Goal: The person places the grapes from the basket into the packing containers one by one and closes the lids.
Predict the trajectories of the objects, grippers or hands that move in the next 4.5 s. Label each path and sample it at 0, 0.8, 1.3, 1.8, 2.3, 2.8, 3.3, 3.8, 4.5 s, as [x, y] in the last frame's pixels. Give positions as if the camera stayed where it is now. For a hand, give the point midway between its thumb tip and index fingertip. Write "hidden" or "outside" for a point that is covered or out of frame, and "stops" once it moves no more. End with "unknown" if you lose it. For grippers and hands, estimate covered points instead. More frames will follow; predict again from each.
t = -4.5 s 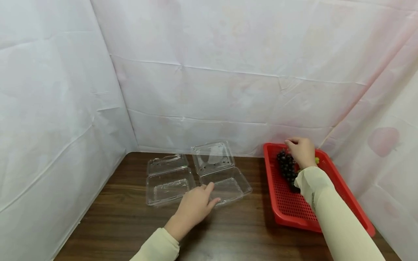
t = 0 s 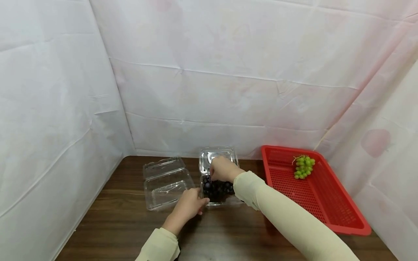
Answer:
bunch of dark purple grapes: [217, 188] [220, 197] [219, 198] [222, 197] [229, 186] stops
clear plastic clamshell container: [219, 177] [221, 176] [221, 177] [221, 177] [221, 179] [223, 179] [222, 177] [222, 182] [221, 186]
left hand: [206, 198] [205, 197] [203, 195] [200, 194] [200, 180] [207, 171] [202, 169] [198, 167] [198, 172]
right hand: [212, 181] [215, 195] [210, 197] [211, 185] [240, 174] [240, 172] [240, 171] [244, 168] [245, 173]

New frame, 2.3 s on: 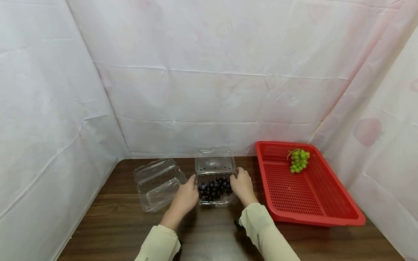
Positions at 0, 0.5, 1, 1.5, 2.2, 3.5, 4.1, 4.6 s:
left hand: [194, 180] [201, 170] [196, 168] [191, 166] [192, 172] [197, 179] stops
right hand: [234, 171] [235, 169] [235, 168] [239, 165] [240, 170] [240, 183] stops

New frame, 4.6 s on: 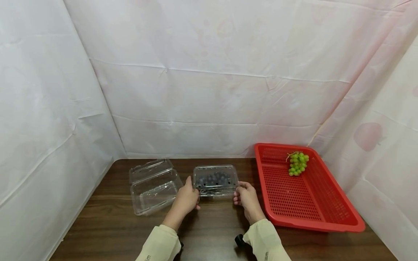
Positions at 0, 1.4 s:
left hand: [191, 183] [192, 165]
right hand: [237, 187] [217, 159]

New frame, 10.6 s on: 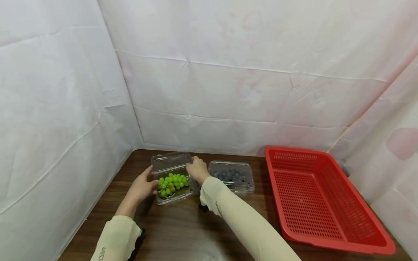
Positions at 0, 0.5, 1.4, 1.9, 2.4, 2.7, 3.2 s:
left hand: [152, 173] [145, 175] [141, 167] [146, 176] [148, 183] [148, 184] unknown
right hand: [187, 161] [188, 160] [191, 156] [192, 166] [194, 168] [193, 170] unknown

